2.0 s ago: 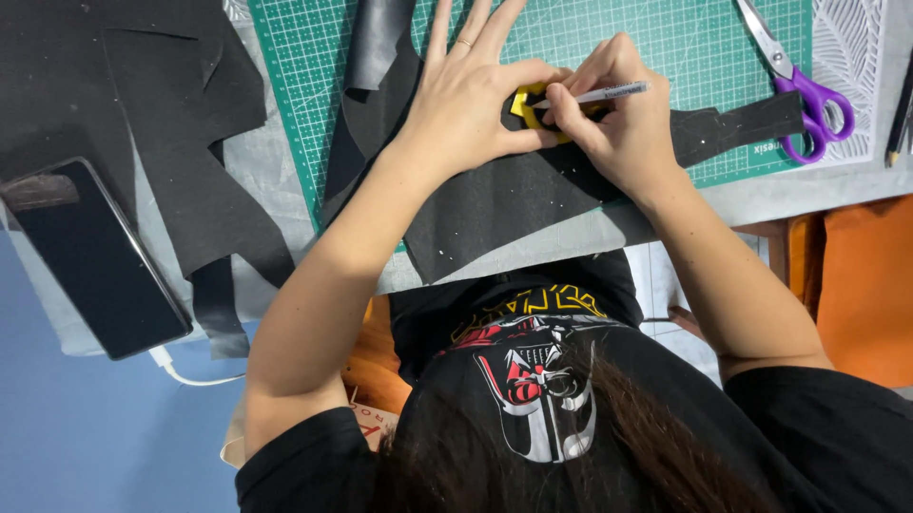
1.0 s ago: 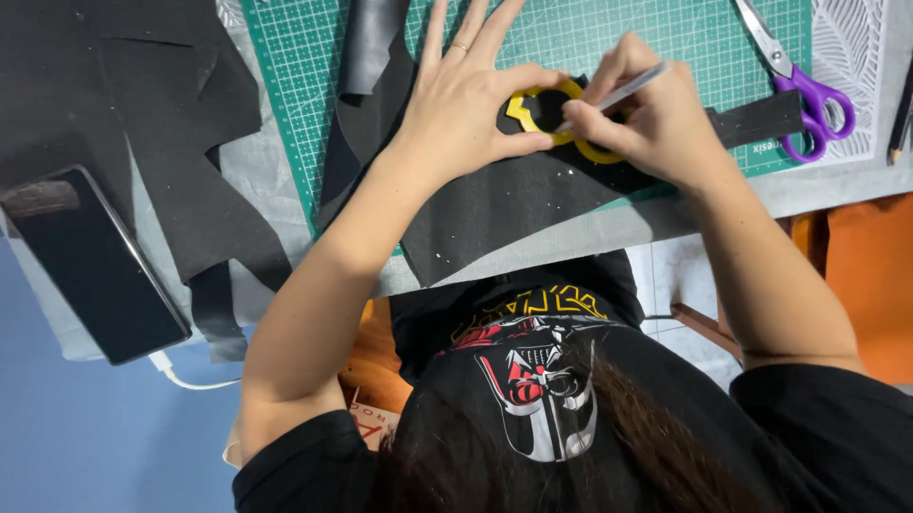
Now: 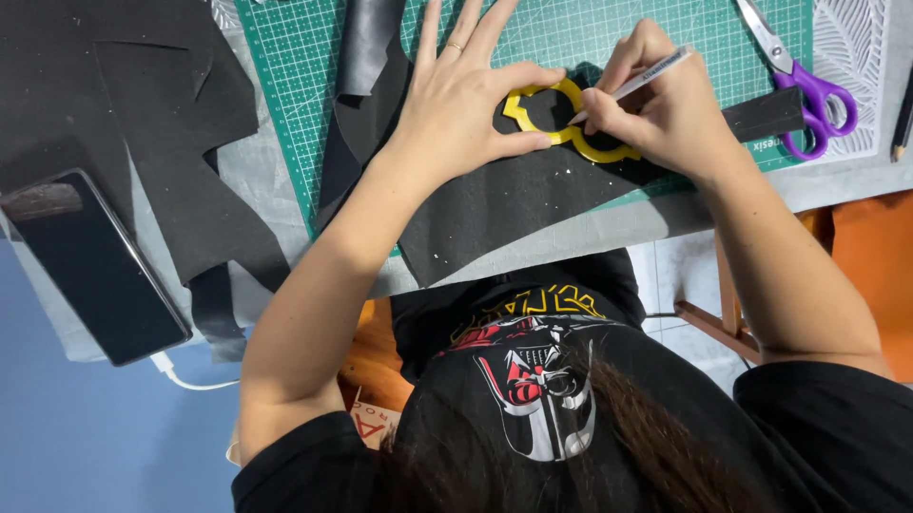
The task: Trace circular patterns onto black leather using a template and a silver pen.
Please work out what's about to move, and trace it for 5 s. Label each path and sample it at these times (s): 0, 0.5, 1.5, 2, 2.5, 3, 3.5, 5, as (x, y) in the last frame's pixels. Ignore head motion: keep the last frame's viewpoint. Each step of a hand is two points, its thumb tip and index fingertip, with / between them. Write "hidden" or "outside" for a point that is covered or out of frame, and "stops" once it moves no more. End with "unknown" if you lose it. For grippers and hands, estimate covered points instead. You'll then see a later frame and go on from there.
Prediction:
silver pen: (632, 86) (641, 94) (599, 86) (624, 104) (616, 101) (616, 129) (634, 129) (643, 120)
right hand: (581, 98)/(619, 87) (591, 98)/(629, 94) (553, 81)/(593, 74) (586, 87)/(613, 101) (575, 83)/(603, 95) (578, 104)/(594, 110) (591, 106)/(617, 114) (604, 101)/(632, 111)

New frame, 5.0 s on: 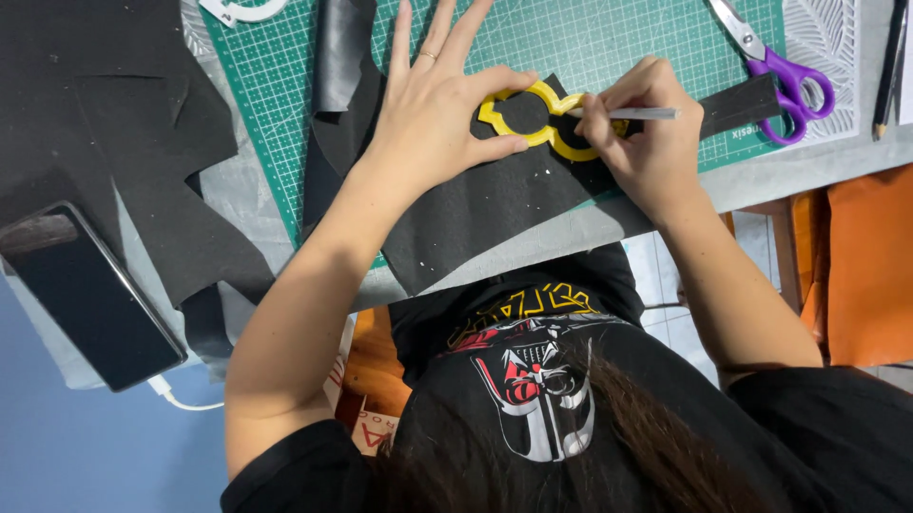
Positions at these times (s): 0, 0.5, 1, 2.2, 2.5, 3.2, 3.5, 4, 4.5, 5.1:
silver pen: (625, 113) (654, 134) (667, 144) (642, 132) (648, 120) (612, 107) (619, 110) (660, 106) (659, 109) (651, 117)
right hand: (585, 96)/(613, 105) (614, 105)/(639, 117) (635, 116)/(657, 133) (599, 126)/(632, 130) (603, 120)/(631, 120) (566, 100)/(602, 100) (577, 103)/(611, 105) (619, 110)/(645, 108) (618, 109)/(646, 111) (619, 117)/(644, 118)

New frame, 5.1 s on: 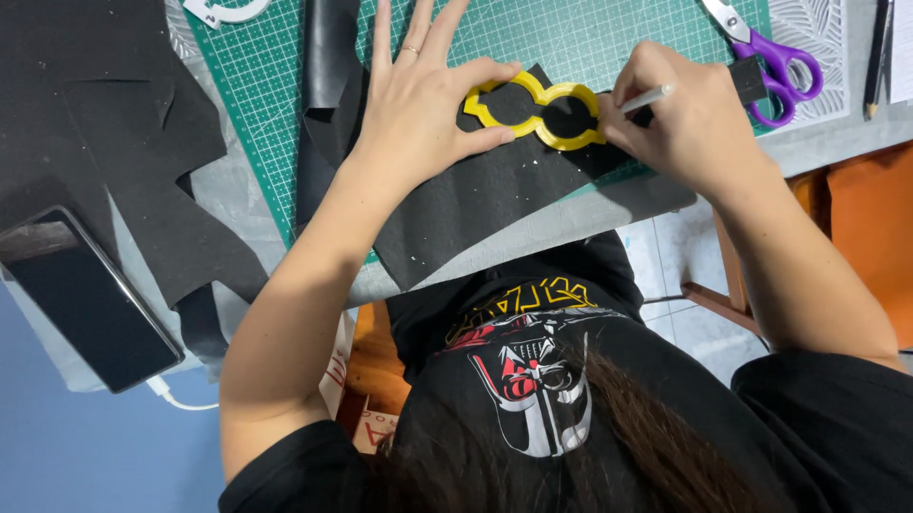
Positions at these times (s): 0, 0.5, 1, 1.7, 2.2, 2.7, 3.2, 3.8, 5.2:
yellow double-circle template: (539, 110) (534, 109) (535, 122) (536, 141) (539, 152) (545, 152) stops
silver pen: (636, 103) (686, 81) (836, 75) (675, 138) (673, 142) (679, 138) stops
right hand: (605, 104)/(629, 103) (629, 98)/(651, 93) (762, 80)/(785, 61) (603, 171)/(616, 121) (596, 191)/(610, 148) (603, 187)/(618, 144) (604, 178)/(618, 140) (606, 187)/(618, 149) (608, 187)/(621, 148)

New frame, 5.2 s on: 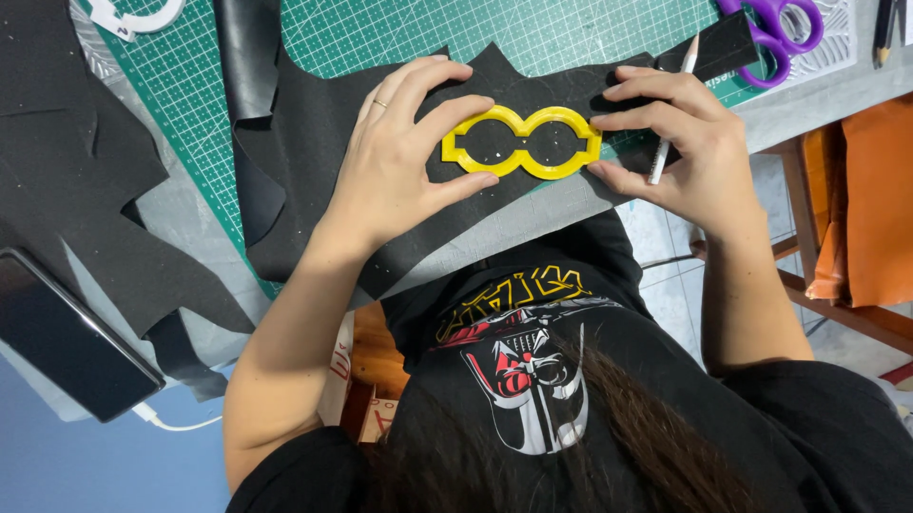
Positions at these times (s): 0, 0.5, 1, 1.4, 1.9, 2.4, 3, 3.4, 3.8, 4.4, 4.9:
silver pen: (673, 111) (673, 110) (673, 110) (670, 111) (670, 110) (610, 108) (527, 134) (521, 143) (521, 134) (521, 133) (565, 109)
left hand: (491, 177)/(487, 105) (490, 170)/(487, 97) (491, 175)/(488, 104) (497, 171)/(492, 110) (497, 166)/(486, 113) (498, 170)/(491, 111) (503, 156)/(489, 108) stops
right hand: (593, 172)/(603, 128) (591, 166)/(604, 122) (594, 171)/(605, 129) (594, 172)/(603, 130) (597, 171)/(603, 128) (555, 126)/(557, 108) (479, 129)/(510, 127) (478, 135)/(497, 136) (475, 136)/(499, 134) (479, 136)/(510, 134) (523, 126)/(551, 124)

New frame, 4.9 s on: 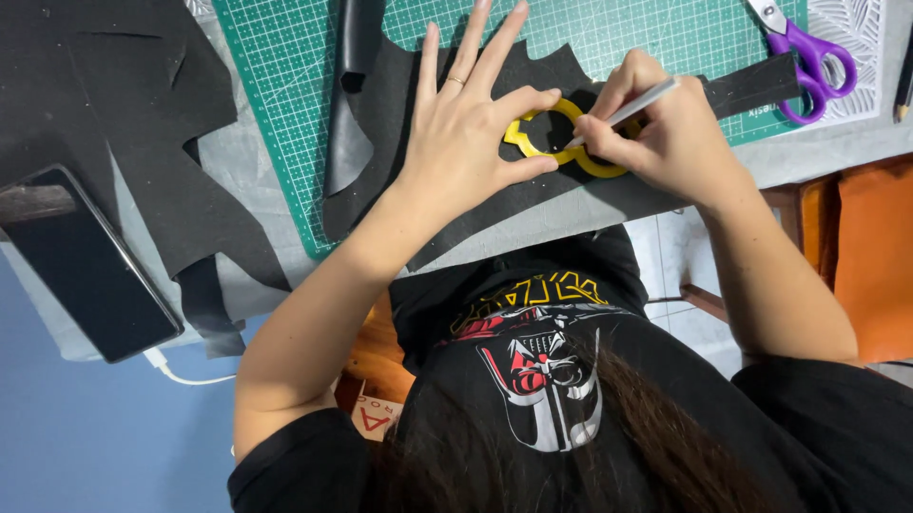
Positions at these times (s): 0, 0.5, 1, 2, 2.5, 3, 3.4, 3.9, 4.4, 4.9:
silver pen: (623, 113) (581, 114) (618, 106) (638, 113) (620, 89) (587, 114) (624, 136) (609, 126) (640, 147) (655, 120)
right hand: (580, 124)/(608, 125) (537, 122)/(568, 120) (573, 123)/(600, 116) (587, 121)/(624, 112) (580, 111)/(604, 80) (543, 118)/(578, 113) (582, 114)/(606, 125) (566, 118)/(589, 120) (594, 129)/(621, 135) (610, 110)/(643, 115)

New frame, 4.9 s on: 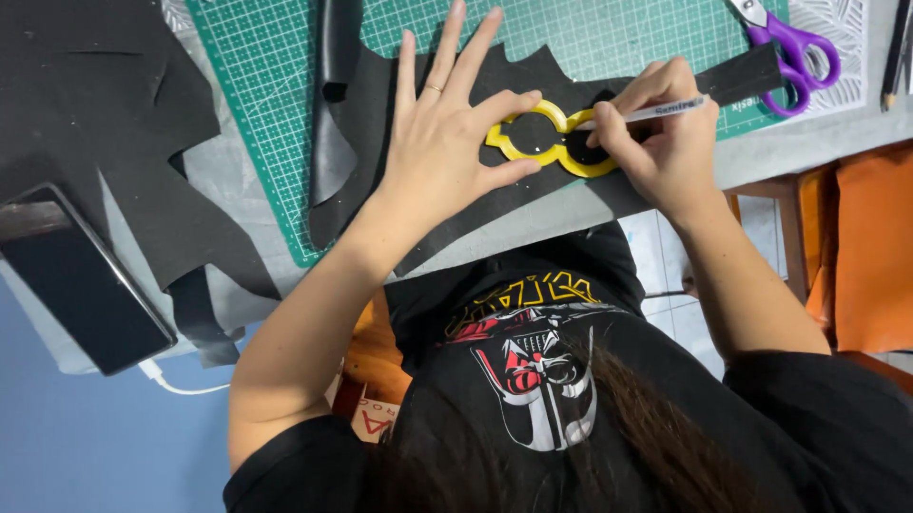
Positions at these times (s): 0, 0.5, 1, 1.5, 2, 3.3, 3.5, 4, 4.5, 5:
silver pen: (642, 114) (640, 130) (659, 159) (668, 158) (668, 157) (620, 158) (608, 140) (622, 144) (638, 141) (770, 82)
right hand: (597, 105)/(630, 109) (599, 111)/(627, 119) (622, 135)/(641, 141) (629, 135)/(652, 147) (632, 138)/(655, 147) (585, 151)/(607, 153) (570, 136)/(598, 139) (581, 142)/(610, 144) (599, 148)/(626, 142) (720, 62)/(759, 53)

